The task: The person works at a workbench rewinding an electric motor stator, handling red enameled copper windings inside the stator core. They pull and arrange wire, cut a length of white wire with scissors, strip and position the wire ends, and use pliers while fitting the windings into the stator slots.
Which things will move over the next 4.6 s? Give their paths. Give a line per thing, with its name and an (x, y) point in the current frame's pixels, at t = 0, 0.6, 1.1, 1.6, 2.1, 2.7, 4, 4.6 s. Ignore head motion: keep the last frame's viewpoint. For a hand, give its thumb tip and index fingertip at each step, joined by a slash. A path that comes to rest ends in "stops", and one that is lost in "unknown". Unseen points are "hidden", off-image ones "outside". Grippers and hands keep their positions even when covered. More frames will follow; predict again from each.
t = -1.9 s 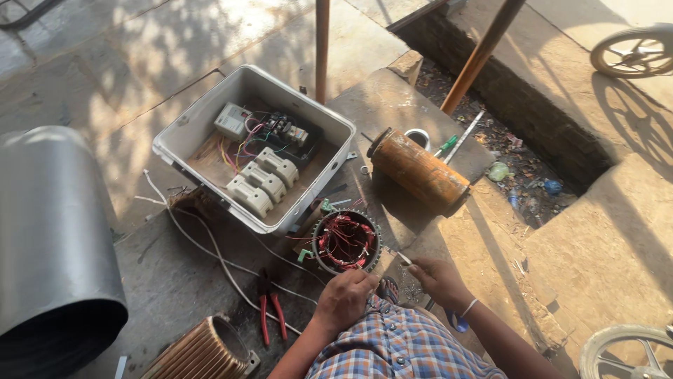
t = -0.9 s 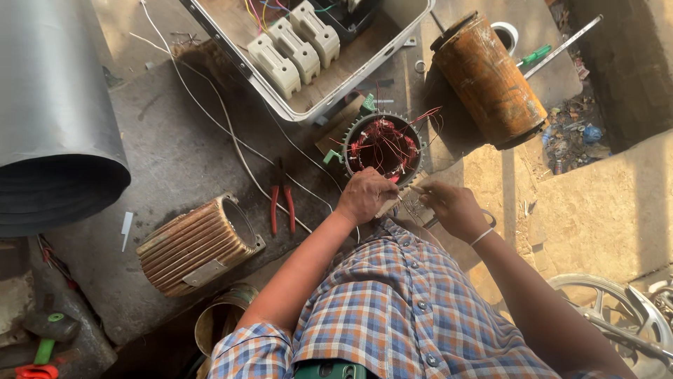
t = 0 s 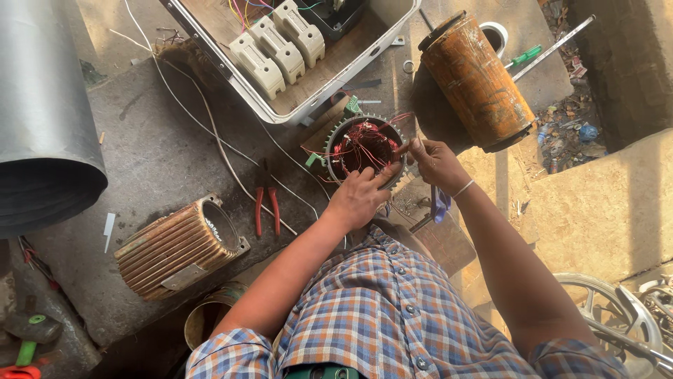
blue-handled scissors: (437, 197) (436, 225) (416, 230) (423, 232) (498, 179) (462, 198) (445, 218) (445, 190)
short white insulating sleeve: (417, 131) (412, 168) (399, 175) (402, 171) (412, 170) stops
left hand: (375, 199)/(384, 197) (377, 201)/(384, 191) (391, 186)/(390, 183) (389, 187)/(391, 184) (376, 199)/(380, 196) (381, 204)/(384, 199) stops
right hand: (416, 140)/(402, 151) (419, 182)/(413, 180) (395, 193)/(392, 188) (403, 192)/(401, 187) (435, 162)/(442, 147) (394, 210)/(401, 202) (379, 220)/(392, 215) (381, 224)/(393, 214)

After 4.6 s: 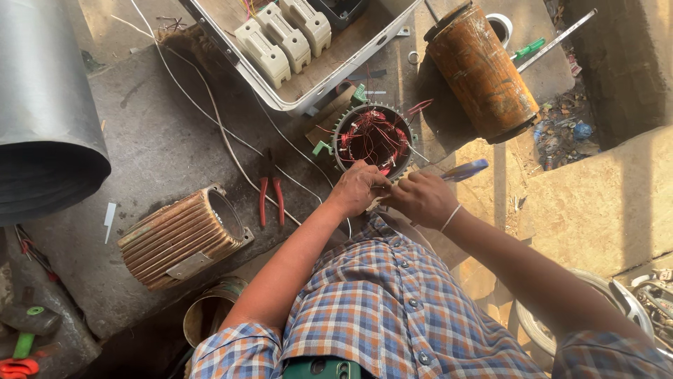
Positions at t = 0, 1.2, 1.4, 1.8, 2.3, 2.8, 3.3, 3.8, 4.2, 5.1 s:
blue-handled scissors: (454, 175) (457, 193) (462, 199) (461, 166) (454, 162) (458, 183) (450, 207) (443, 229) (437, 246) (463, 184)
right hand: (388, 210)/(401, 201) (391, 204)/(404, 199) (391, 209)/(403, 203) (395, 217)/(406, 207) (397, 215)/(402, 209) (391, 215)/(403, 206) (387, 205)/(395, 205) (383, 205)/(390, 215) (379, 214)/(391, 219) (395, 212)/(406, 200)

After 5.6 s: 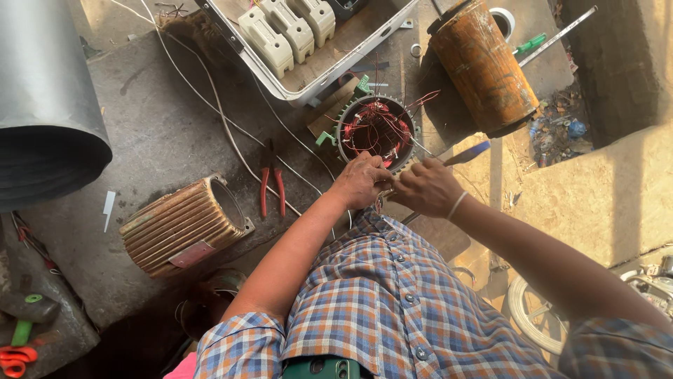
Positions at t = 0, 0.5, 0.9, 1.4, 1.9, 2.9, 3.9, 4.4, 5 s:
blue-handled scissors: (459, 158) (465, 151) (495, 172) (471, 220) (465, 222) (455, 225) (467, 197) (470, 205) (438, 227)
short white insulating sleeve: hidden hidden (420, 181) (407, 196) (394, 175) (408, 186) (403, 189) (412, 191) (390, 172)
left hand: (390, 187)/(391, 183) (390, 186)/(392, 182) (389, 187)/(392, 183) (392, 180)/(391, 175) (391, 177)/(391, 170) (390, 179)/(392, 175) (385, 174)/(391, 171) (385, 177)/(389, 174) (381, 176)/(386, 170)
right hand: (396, 205)/(410, 191) (399, 204)/(406, 189) (420, 193)/(425, 184) (411, 208)/(407, 192) (397, 188)/(397, 172) (404, 195)/(406, 181) (405, 196)/(399, 181) (409, 200)/(406, 179) (392, 183)/(390, 167)

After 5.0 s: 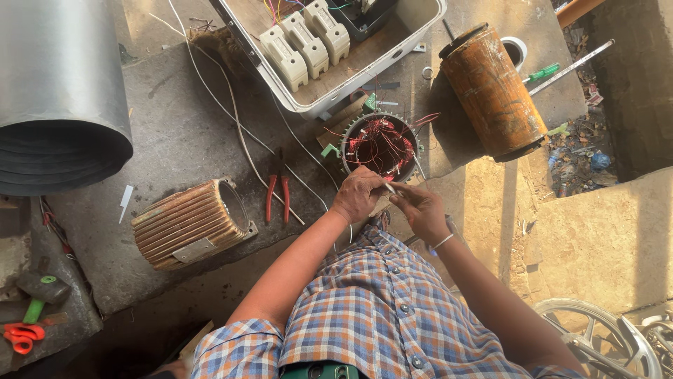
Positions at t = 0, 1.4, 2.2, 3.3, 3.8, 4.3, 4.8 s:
blue-handled scissors: (434, 246) hidden (438, 256) (466, 238) (383, 242) (383, 252) (403, 272)
short white insulating sleeve: (390, 188) hidden (418, 207) (414, 210) (400, 207) (386, 205) (392, 206)
right hand: (391, 199)/(391, 183) (410, 199)/(410, 189) (409, 214)/(412, 206) (403, 219)/(408, 212) (383, 203)/(395, 199) (386, 210)/(392, 209) (401, 232)/(405, 223)

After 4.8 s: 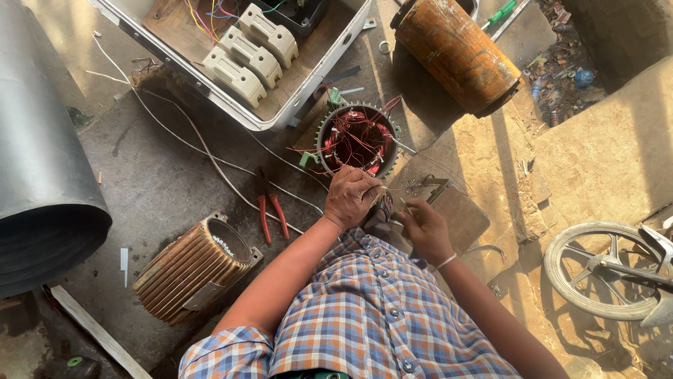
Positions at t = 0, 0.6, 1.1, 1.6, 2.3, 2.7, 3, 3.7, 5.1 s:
blue-handled scissors: (415, 253) (402, 240) (404, 235) (444, 178) (444, 170) (436, 162) (480, 197) hidden (467, 174)
short white insulating sleeve: (386, 191) (393, 190) (403, 191) hidden hidden hidden hidden (385, 189) hidden
right hand: (403, 214)/(405, 203) (398, 191)/(392, 182) (400, 194)/(398, 182) (392, 200)/(387, 184) (390, 193)/(384, 184) (392, 190)/(380, 184) (418, 194)/(412, 185) (384, 195)/(390, 186) (401, 202)/(398, 194)

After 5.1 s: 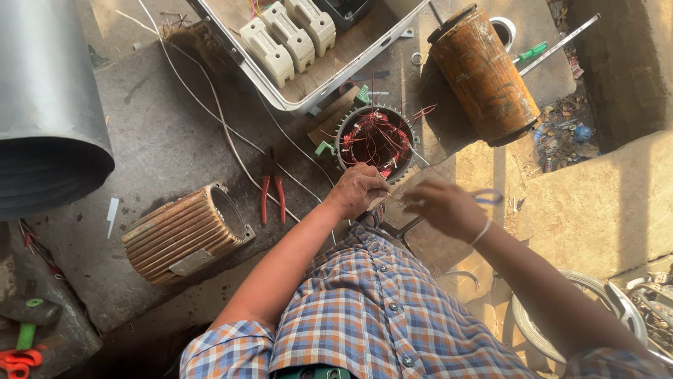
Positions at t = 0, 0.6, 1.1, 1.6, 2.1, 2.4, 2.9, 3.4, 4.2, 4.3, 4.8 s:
blue-handled scissors: (475, 197) (449, 213) (453, 222) (413, 244) (385, 239) (387, 239) (421, 253) (535, 200) (483, 112) (479, 111) (478, 118)
short white insulating sleeve: hidden (387, 191) (398, 196) (408, 192) (383, 187) (382, 187) (381, 187) (381, 187) hidden hidden hidden
left hand: (383, 195)/(386, 192) (378, 187)/(384, 182) (382, 189)/(384, 185) (388, 191)/(385, 187) (384, 190)/(383, 190) (384, 191)/(382, 190) (382, 193)/(380, 189) (436, 190)/(443, 180) (418, 149)/(420, 142) stops
right hand: (406, 210)/(404, 202) (388, 200)/(387, 182) (392, 200)/(390, 189) (398, 202)/(409, 197) (385, 190)/(395, 190) (386, 194)/(391, 194) (411, 214)/(416, 208) (521, 165)/(527, 156) (435, 155)/(438, 146) (434, 157)/(439, 147) (432, 162)/(435, 154)

